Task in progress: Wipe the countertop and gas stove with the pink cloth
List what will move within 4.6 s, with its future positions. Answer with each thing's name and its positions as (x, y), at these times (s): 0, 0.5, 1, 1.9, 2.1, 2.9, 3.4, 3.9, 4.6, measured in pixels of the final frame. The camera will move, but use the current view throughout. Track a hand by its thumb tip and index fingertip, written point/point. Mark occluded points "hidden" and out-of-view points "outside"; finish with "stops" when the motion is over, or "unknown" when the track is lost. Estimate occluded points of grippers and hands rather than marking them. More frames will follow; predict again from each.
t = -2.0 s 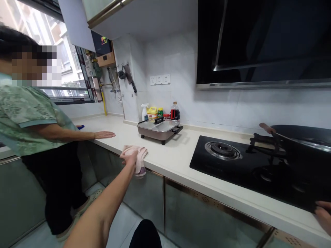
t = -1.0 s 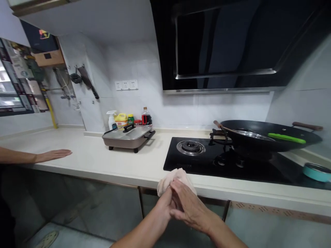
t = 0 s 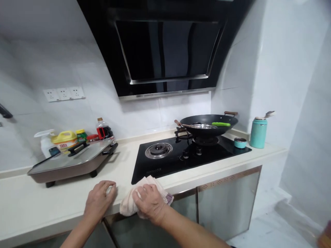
pink cloth: (145, 195) (195, 180) (225, 173) (216, 161) (209, 171) (179, 155) (190, 146) (180, 154) (161, 170)
right hand: (137, 201)/(132, 192) (195, 187)/(191, 174) (226, 178)/(218, 165) (210, 158)/(209, 153) (204, 166)/(200, 161) (173, 150)/(175, 148) (184, 145)/(186, 142) unknown

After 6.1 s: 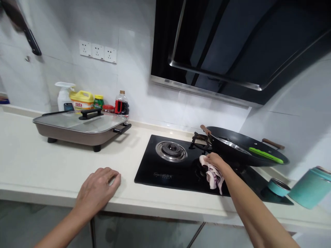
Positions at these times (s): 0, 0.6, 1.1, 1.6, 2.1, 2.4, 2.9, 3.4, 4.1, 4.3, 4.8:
pink cloth: (209, 176) (195, 160) (179, 174) (202, 192) (219, 180) (226, 175) (238, 186) (231, 203) (163, 187) (157, 173) (153, 154)
left hand: (118, 176)/(117, 181) (118, 177)/(117, 183) (116, 176)/(116, 181) (115, 175)/(115, 181) (118, 176)/(115, 181) (117, 175)/(114, 181) (116, 172)/(114, 173) (122, 176)/(120, 170) (114, 182)/(117, 176) (115, 182)/(117, 179) (114, 176)/(115, 175)

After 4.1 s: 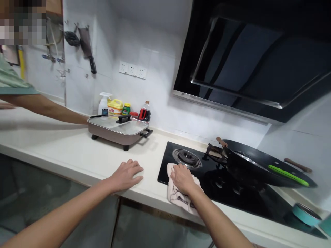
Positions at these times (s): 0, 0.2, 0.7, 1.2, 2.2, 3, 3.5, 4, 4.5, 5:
pink cloth: (180, 189) (174, 176) (169, 158) (166, 183) (200, 187) (207, 190) (205, 189) (168, 178) (161, 178) (202, 189)
left hand: (141, 176)/(142, 172) (142, 176)/(142, 174) (142, 171)/(142, 171) (139, 171)/(139, 168) (137, 168)/(137, 169) stops
right hand: (173, 172)/(173, 171) (168, 161)/(169, 161) (164, 150)/(166, 151) (155, 172)/(157, 166) (200, 171)/(195, 169) (207, 180)/(202, 179) (198, 181)/(202, 174) (160, 183)/(164, 168) (156, 182)/(157, 171) (196, 193)/(198, 179)

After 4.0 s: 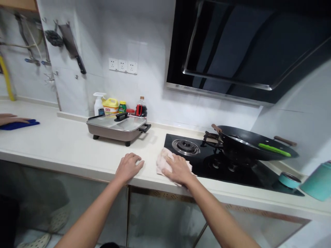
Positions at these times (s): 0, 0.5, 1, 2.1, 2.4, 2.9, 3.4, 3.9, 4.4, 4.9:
pink cloth: (170, 166) (164, 167) (201, 171) (154, 164) (154, 164) (156, 144) (161, 142) (164, 140) (165, 155) (164, 168)
left hand: (142, 161)/(141, 162) (140, 158)/(139, 161) (142, 160)/(140, 161) (140, 158)/(140, 155) (150, 164)/(148, 157) (165, 145)/(157, 142) unknown
right hand: (163, 171)/(165, 158) (159, 170)/(159, 161) (196, 176)/(197, 164) (179, 156)/(178, 155) (201, 175)/(198, 168) (205, 183)/(201, 171) (207, 184)/(202, 171) (207, 184)/(202, 172) (207, 183)/(203, 173) (209, 180)/(205, 174)

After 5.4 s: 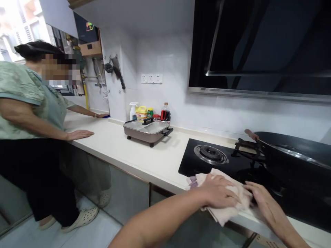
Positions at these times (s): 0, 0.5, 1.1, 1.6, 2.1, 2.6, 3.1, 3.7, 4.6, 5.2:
pink cloth: (221, 195) (226, 199) (162, 180) (178, 184) (212, 202) (183, 187) (204, 194) (319, 244) (213, 198) (326, 245)
left hand: (239, 205)/(239, 203) (250, 217)/(244, 202) (164, 193)/(174, 171) (185, 202)/(190, 184) unknown
right hand: (252, 191)/(243, 187) (262, 190)/(252, 189) (247, 191)/(244, 194) (249, 188)/(246, 191) (227, 197)/(223, 184) (179, 202)/(179, 172) (203, 208)/(203, 182) outside/(315, 221) (214, 212)/(212, 185) outside/(319, 222)

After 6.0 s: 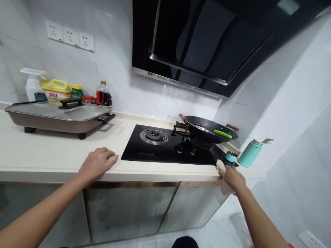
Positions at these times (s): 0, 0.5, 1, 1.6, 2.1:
pink cloth: (224, 176) (183, 173) (182, 158) (188, 155) (202, 163)
right hand: (219, 167)/(223, 169) (178, 165)/(181, 164) (183, 150)/(184, 146) (186, 151)/(184, 145) (203, 165)/(201, 157)

